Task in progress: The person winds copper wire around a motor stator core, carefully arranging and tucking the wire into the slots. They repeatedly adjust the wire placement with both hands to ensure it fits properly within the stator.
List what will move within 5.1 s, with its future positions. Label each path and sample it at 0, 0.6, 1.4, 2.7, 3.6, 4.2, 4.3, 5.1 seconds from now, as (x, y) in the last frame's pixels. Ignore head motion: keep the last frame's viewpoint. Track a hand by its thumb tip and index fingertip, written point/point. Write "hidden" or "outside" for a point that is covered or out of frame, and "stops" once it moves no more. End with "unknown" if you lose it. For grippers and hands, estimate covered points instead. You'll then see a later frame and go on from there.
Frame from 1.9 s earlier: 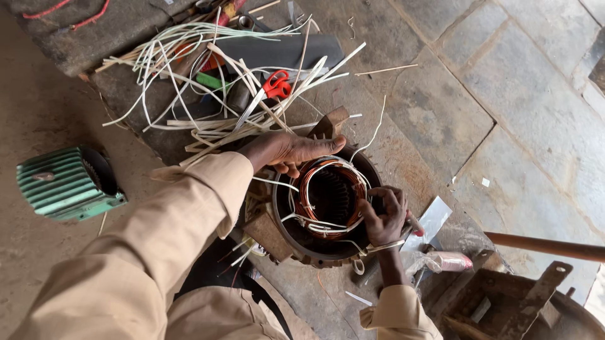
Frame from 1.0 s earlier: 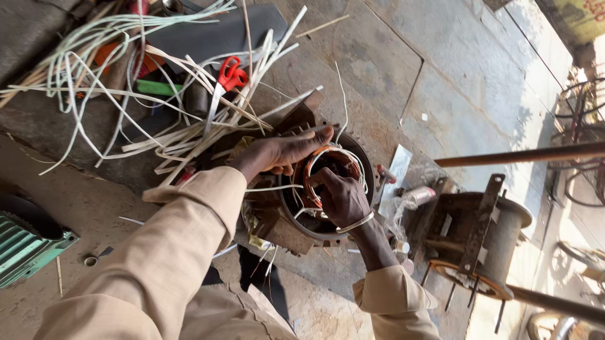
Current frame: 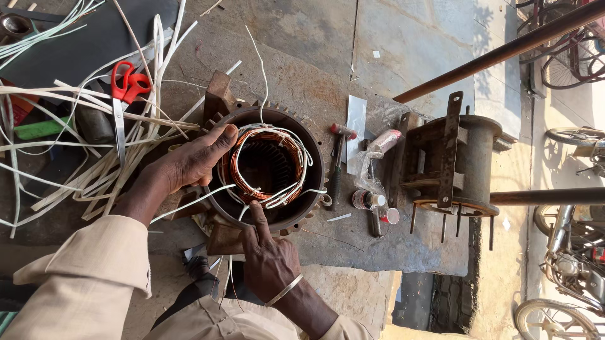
left hand: (232, 126)/(224, 123) (230, 127)/(223, 121) (211, 128)/(221, 122) (211, 131)/(209, 121) (212, 131)/(218, 123) (209, 132)/(217, 124) (210, 132)/(216, 125) (207, 129)/(211, 121)
right hand: (255, 252)/(253, 236) (258, 255)/(255, 241) (248, 162)/(232, 144) (260, 256)/(246, 230) (312, 207)/(308, 170) (307, 208)/(304, 176) (306, 206)/(303, 175) (288, 231)/(303, 184)

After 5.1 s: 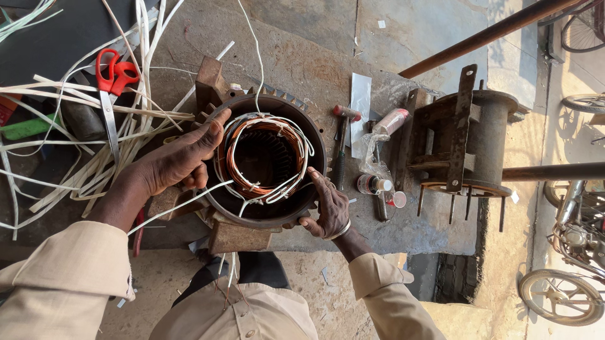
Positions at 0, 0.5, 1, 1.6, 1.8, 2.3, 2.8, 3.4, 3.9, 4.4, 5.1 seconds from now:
right hand: (300, 222)/(314, 172) (302, 220)/(311, 174) (302, 220)/(312, 174) (303, 220)/(310, 176) (302, 219)/(308, 179) (299, 216)/(307, 180) (279, 182)/(262, 173) (251, 165)/(234, 149) (266, 228)/(248, 208) (268, 226)/(256, 195) (312, 194)/(307, 161)

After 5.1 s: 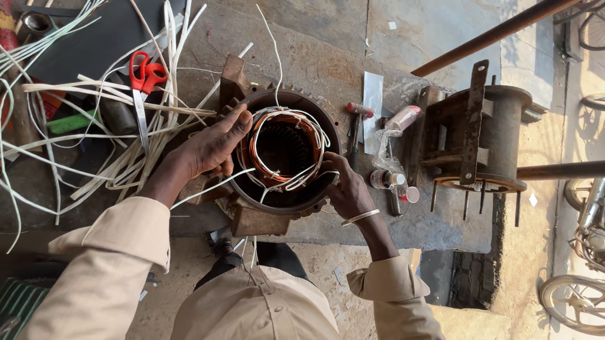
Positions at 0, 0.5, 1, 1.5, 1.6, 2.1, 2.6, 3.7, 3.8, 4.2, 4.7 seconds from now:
long white sleeved lead wire: (278, 55) (278, 55) (278, 55) (278, 55) (278, 55) (278, 55) (278, 55) (272, 41) (271, 43) (272, 61) (272, 66)
left hand: (246, 114)/(237, 104) (246, 116)/(240, 108) (254, 123)/(242, 111) (260, 243)/(260, 236) (262, 247)/(261, 230) (272, 253)/(266, 217) (279, 242)/(271, 219) (273, 241)/(274, 229) (273, 238)/(274, 228) (285, 245)/(277, 226) (290, 250)/(276, 234)
right hand: (334, 186)/(329, 155) (310, 179)/(298, 160) (295, 215)/(275, 198) (288, 236)/(276, 205) (288, 238)/(277, 207) (336, 190)/(328, 154) (332, 144)/(321, 119) (280, 100)/(275, 102) (276, 95)/(272, 95) (273, 92)/(272, 98) (277, 86)/(275, 93)

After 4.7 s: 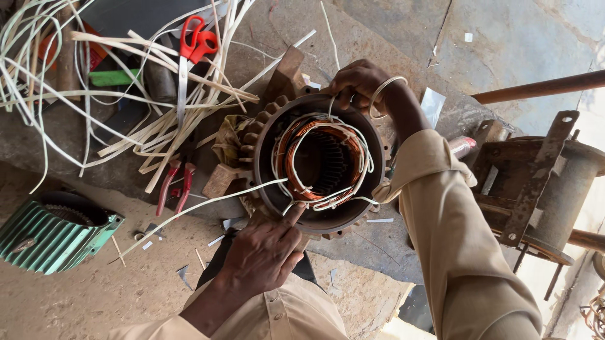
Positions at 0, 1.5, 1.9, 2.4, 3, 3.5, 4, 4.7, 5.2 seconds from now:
left hand: (298, 258)/(289, 238) (290, 260)/(283, 225) (298, 263)/(283, 239) (303, 263)/(289, 247) (298, 256)/(289, 234) (293, 247)/(282, 234) (298, 237)/(281, 231) (388, 100)/(350, 106) (344, 106)/(296, 107)
right hand: (336, 84)/(331, 90) (362, 205)/(365, 198) (358, 210)/(359, 194) (363, 214)/(366, 199) (361, 201)/(364, 192) (365, 155)/(373, 139) (361, 154)/(368, 135) (357, 150)/(363, 133) (354, 151)/(361, 134)

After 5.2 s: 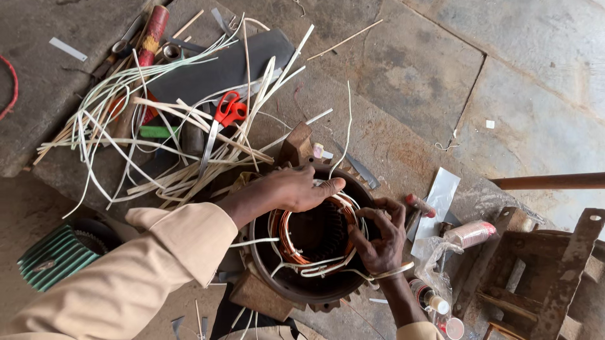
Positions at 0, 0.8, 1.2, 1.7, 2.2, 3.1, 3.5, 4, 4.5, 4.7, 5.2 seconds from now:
left hand: (341, 184)/(303, 181) (287, 288)/(295, 256) (325, 228)/(307, 227) (372, 175)/(341, 183) (308, 176)/(307, 167) (301, 177)/(299, 164) (306, 187)/(313, 184) (312, 195)/(316, 170) (306, 199)/(314, 171) (305, 197)/(313, 171) (297, 190)/(306, 171)
right hand: (352, 231)/(360, 213) (355, 230)/(363, 212) (353, 227)/(362, 210) (351, 229)/(362, 210) (352, 234)/(361, 217) (358, 231)/(367, 211) (355, 233)/(365, 214) (355, 236)/(365, 218) (332, 271)/(311, 250) (316, 278)/(292, 257) (283, 321)/(271, 288)

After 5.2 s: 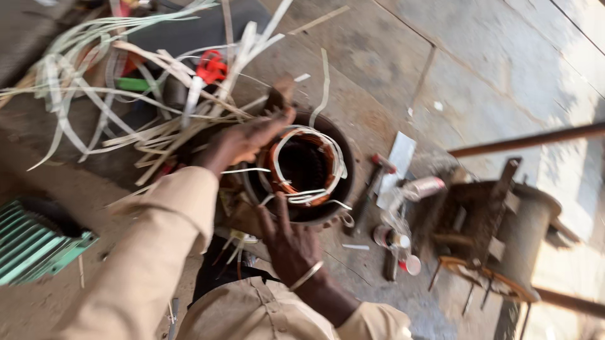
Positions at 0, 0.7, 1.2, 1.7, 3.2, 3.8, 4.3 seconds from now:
left hand: (287, 112)/(285, 116) (289, 116)/(275, 118) (275, 120)/(275, 119) (279, 113)/(286, 117) (261, 216)/(270, 174) (265, 213)/(275, 171) (262, 211)/(265, 167)
right hand: (273, 237)/(264, 203) (334, 224)/(337, 192) (333, 215)/(339, 185) (303, 209)/(289, 191) (343, 176)/(334, 159) (313, 125)/(308, 115) (302, 131)/(297, 122)

